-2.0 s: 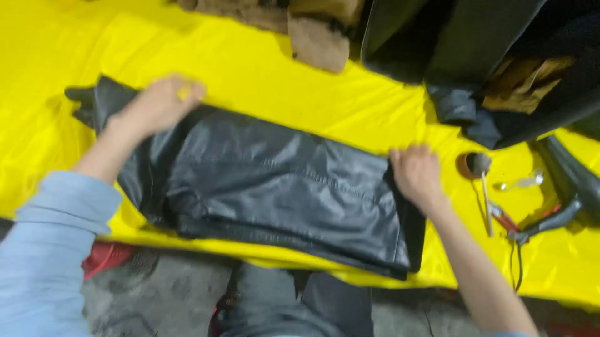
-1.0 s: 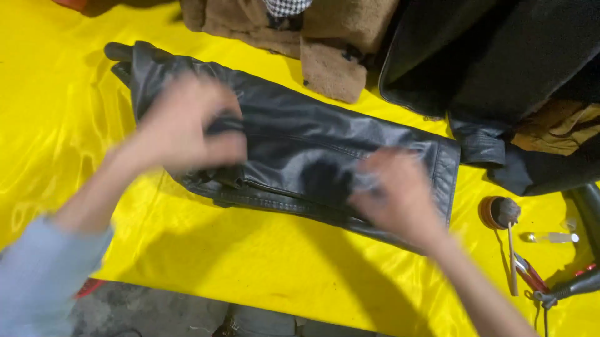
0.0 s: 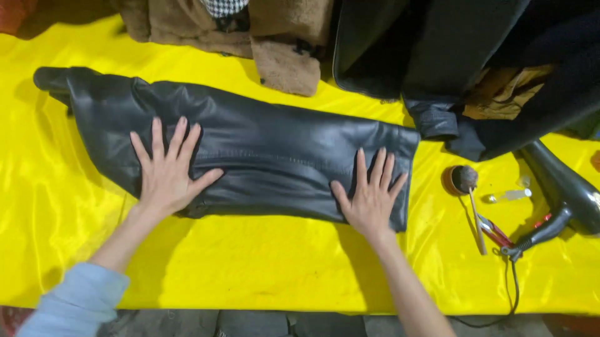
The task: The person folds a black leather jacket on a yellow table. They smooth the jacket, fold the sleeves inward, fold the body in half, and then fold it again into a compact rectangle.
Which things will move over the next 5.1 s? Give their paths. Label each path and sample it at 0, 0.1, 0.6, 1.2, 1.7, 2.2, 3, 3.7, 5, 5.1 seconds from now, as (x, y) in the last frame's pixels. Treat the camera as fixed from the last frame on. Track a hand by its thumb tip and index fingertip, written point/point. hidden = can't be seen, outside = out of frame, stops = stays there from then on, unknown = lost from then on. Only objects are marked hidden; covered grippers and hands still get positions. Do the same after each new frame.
black leather jacket: (248, 154) (246, 154) (242, 154) (262, 157) (254, 155) (257, 165) (234, 164) (262, 164) (299, 146) (296, 148)
left hand: (220, 172)/(198, 126) (220, 172)/(197, 128) (186, 112)/(156, 80) (112, 82)/(117, 75) (96, 47)/(76, 28) (81, 74)/(87, 99) outside/(26, 50) (184, 80)/(132, 60) (243, 126)/(218, 91) (242, 126)/(218, 96)
right hand: (332, 182)/(360, 151) (333, 183)/(359, 153) (353, 142)/(374, 119) (161, 131)/(177, 95) (161, 128)/(177, 92) (120, 148)/(163, 118) outside/(37, 286) (156, 151)/(173, 129) (247, 141)/(248, 109) (247, 141)/(247, 106)

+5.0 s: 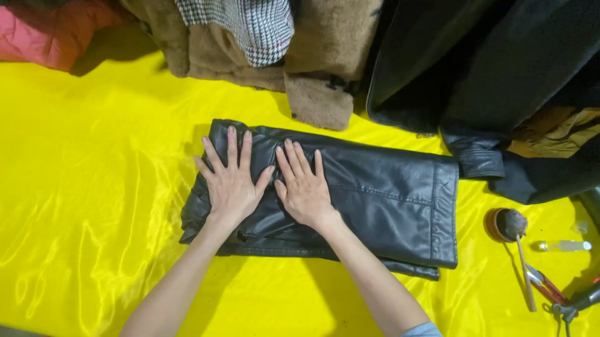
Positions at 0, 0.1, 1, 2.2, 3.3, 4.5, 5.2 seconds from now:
black leather jacket: (328, 198) (326, 200) (323, 206) (280, 203) (287, 207) (262, 197) (326, 195)
left hand: (271, 168)/(248, 133) (270, 166)/(248, 135) (281, 155)/(291, 131) (362, 146)/(333, 141) (346, 203)/(315, 178) (223, 195)/(206, 187) (296, 184)/(272, 178)
right hand: (275, 181)/(276, 148) (275, 181)/(275, 146) (432, 209)/(447, 210) (360, 206)/(379, 176) (372, 189)/(384, 185) (316, 142)/(346, 103) (323, 157)/(322, 155)

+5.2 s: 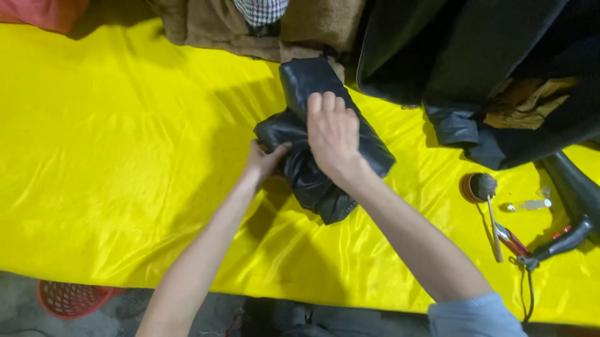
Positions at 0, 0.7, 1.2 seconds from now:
black leather jacket: (321, 142) (336, 139) (327, 150)
left hand: (291, 144)/(269, 141) (305, 106)/(293, 76) (289, 106)/(288, 96)
right hand: (319, 109)/(317, 108) (297, 178)/(304, 163) (328, 164)/(341, 129)

